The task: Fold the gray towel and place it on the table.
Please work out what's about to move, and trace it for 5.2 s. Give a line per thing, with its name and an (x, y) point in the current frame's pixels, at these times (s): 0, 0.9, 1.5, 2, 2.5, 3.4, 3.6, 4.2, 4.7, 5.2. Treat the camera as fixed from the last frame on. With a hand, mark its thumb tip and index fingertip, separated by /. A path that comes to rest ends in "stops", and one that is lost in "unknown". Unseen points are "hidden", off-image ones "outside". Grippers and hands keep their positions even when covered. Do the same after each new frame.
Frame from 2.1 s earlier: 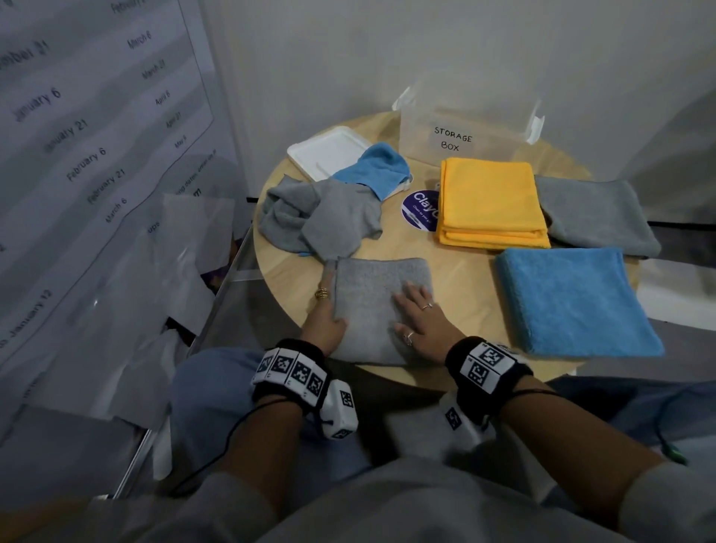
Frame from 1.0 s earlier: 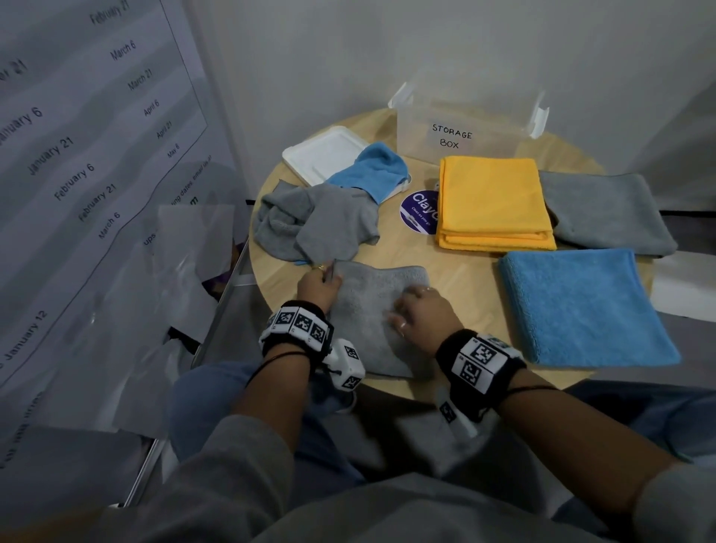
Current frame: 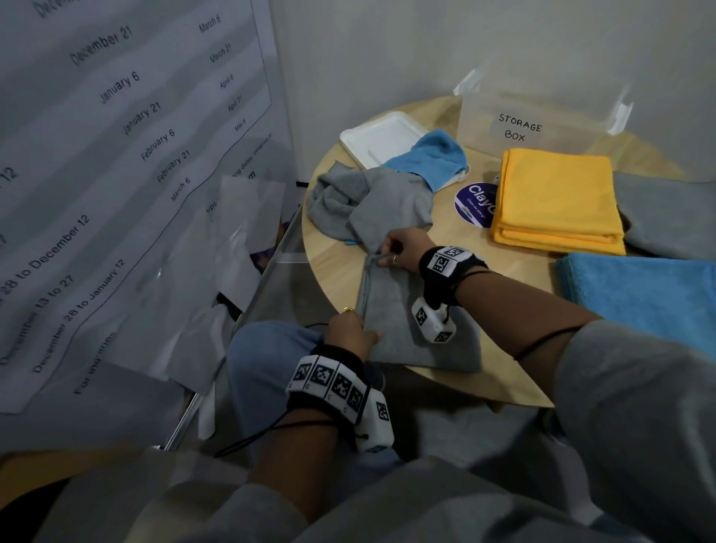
gray towel: (405, 313) (403, 312) (415, 307) (540, 224) (703, 198) (695, 213) stops
gray towel: (370, 204) (370, 204) (370, 204) (370, 204) (370, 204) (370, 204) (382, 208) (384, 182) (475, 211) (502, 262)
left hand: (380, 330)/(361, 328) (350, 310)/(347, 282) (393, 317)/(343, 301) (478, 213)/(461, 161) (651, 210)/(646, 181) (503, 183)/(503, 165) (374, 210)/(360, 195) (367, 163)/(362, 160) (392, 149)/(428, 82) (491, 219)/(481, 208)
right hand: (379, 265)/(385, 256) (385, 234)/(387, 221) (456, 306)/(486, 294) (572, 205)/(571, 203) outside (597, 170)/(589, 166) (440, 200)/(438, 199) (430, 176)/(416, 173) (543, 166)/(558, 122) (597, 162)/(584, 143)

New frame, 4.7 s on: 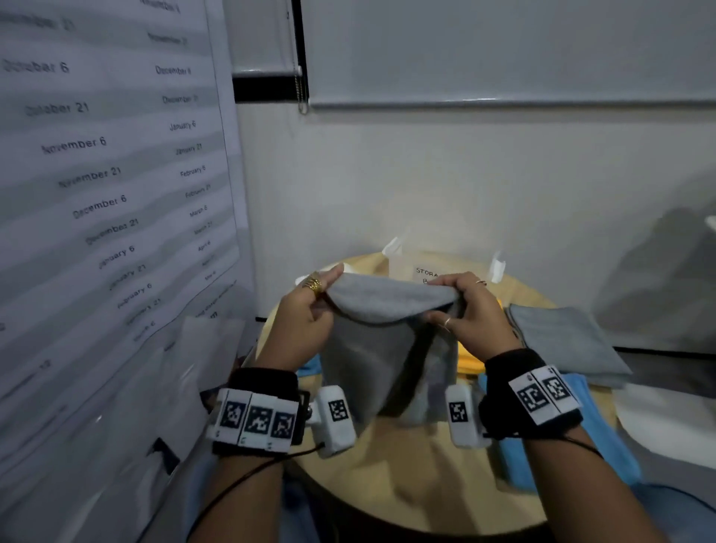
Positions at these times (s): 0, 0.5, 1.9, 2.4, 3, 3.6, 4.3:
gray towel: (389, 347) (410, 386) (384, 304) (376, 360) (342, 408) (333, 385) (327, 410)
left hand: (323, 306)/(344, 266) (396, 353)/(387, 346) (289, 242)/(291, 242) (251, 355)/(278, 375) (270, 488)/(269, 464) (275, 464)/(265, 480) (271, 486)/(266, 451)
right hand: (428, 315)/(431, 288) (449, 316)/(434, 306) (514, 214)/(504, 222) (489, 373)/(481, 390) (356, 446)/(351, 441) (292, 461)/(285, 423) (373, 332)/(387, 323)

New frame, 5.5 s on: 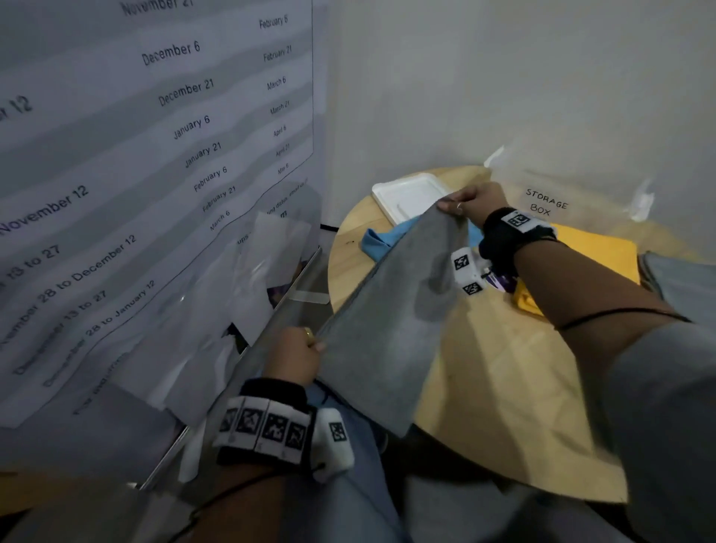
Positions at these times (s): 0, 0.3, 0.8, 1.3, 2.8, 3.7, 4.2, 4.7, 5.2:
gray towel: (394, 319) (413, 285) (456, 297) (487, 239) (454, 332) (498, 344) (504, 346) (509, 352) (503, 355)
left hand: (319, 342)/(311, 357) (307, 284)/(307, 279) (329, 246)/(335, 230) (356, 224)/(362, 219) (369, 309)/(350, 305) (506, 399)/(518, 383) (523, 409)/(537, 399) (516, 405)/(535, 390) (494, 351)/(500, 309)
right hand: (437, 206)/(444, 206) (532, 207)/(527, 196) (607, 266)/(625, 264) (610, 296)/(631, 292) (457, 379)/(476, 343) (546, 342)/(548, 357) (564, 355)/(565, 362) (571, 356)/(587, 339) (499, 371)/(521, 341)

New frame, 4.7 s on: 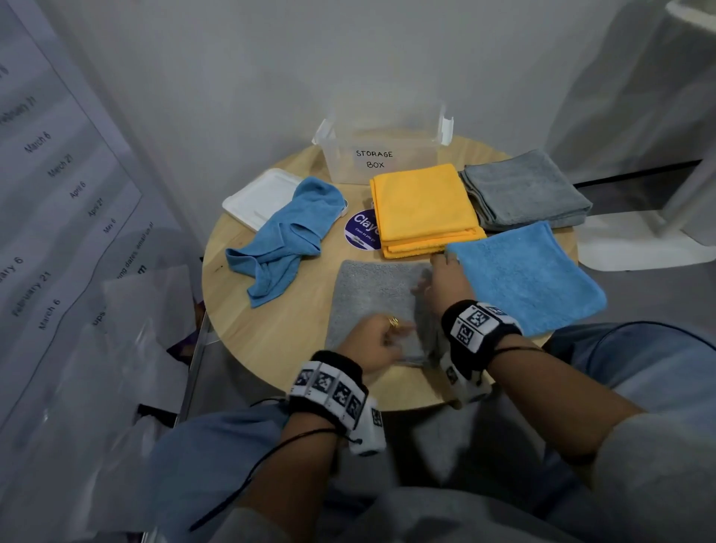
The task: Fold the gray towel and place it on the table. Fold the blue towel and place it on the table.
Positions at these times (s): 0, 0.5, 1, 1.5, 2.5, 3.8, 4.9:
gray towel: (380, 305) (385, 308) (385, 313) (372, 302) (530, 112) (520, 191) (520, 191)
blue towel: (289, 237) (289, 237) (289, 237) (289, 237) (289, 237) (287, 233) (323, 271)
left hand: (400, 346)/(412, 326) (378, 307)/(371, 269) (363, 296)/(320, 277) (361, 294)/(359, 269) (493, 124)/(491, 123) (252, 269)/(239, 260) (165, 254)/(160, 277)
right hand: (430, 282)/(438, 262) (386, 323)/(395, 288) (403, 303)/(450, 272) (407, 304)/(437, 267) (584, 110)/(580, 103) (278, 249)/(272, 247) (410, 107)/(411, 117)

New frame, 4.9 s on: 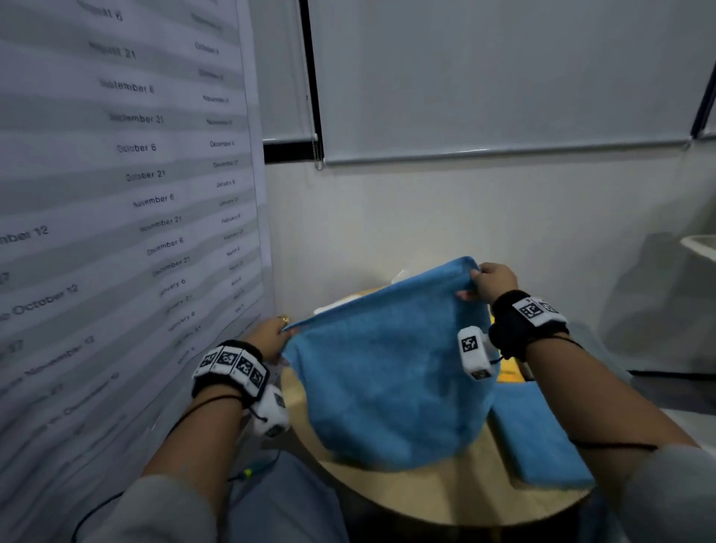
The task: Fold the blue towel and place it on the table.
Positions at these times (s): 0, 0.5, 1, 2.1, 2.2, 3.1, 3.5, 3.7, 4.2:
blue towel: (389, 364) (375, 259) (366, 415) (374, 426) (375, 427) (376, 402) (377, 391) (379, 398) (377, 402)
left hand: (295, 326)/(289, 338) (277, 238)/(282, 226) (251, 430)/(251, 433) (313, 364)/(306, 369) (315, 367)/(308, 373) (313, 346)/(315, 352) (307, 340)/(312, 341) (310, 341)/(307, 341) (393, 436)/(383, 405)
right hand: (466, 273)/(466, 278) (476, 210)/(484, 230) (452, 447)/(454, 462) (457, 399)/(459, 401) (457, 404)/(462, 405) (450, 363)/(446, 372) (452, 357)/(449, 364) (449, 360)/(458, 378) (440, 436)/(456, 443)

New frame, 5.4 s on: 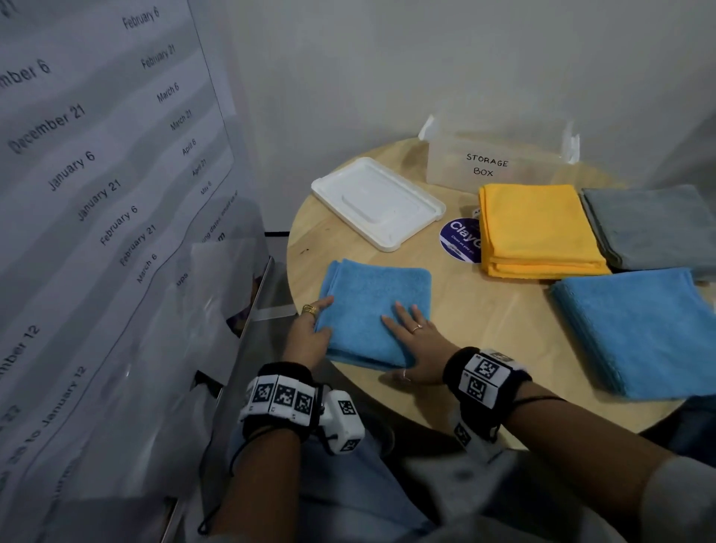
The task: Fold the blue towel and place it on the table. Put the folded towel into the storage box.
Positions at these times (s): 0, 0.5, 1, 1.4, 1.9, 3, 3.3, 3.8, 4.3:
blue towel: (373, 312) (363, 317) (387, 301) (598, 206) (610, 321) (627, 308) stops
clear plastic storage box: (499, 152) (499, 152) (499, 152) (499, 152) (499, 152) (499, 152) (499, 152) (501, 150) (517, 86)
left hand: (324, 331)/(331, 297) (336, 328)/(314, 336) (331, 281)/(323, 314) (570, 207)/(563, 153) (626, 362)/(591, 309) (625, 381)/(594, 303) (530, 221)/(510, 191) (472, 159)/(473, 144) (484, 103)/(499, 105)
right hand: (385, 375)/(385, 313) (382, 337)/(392, 307) (431, 282)/(421, 282) (689, 187)/(686, 163) (714, 318)/(705, 288) (613, 314)/(659, 276) (575, 222)/(583, 192) (525, 226)/(524, 214) (515, 239)/(524, 217)

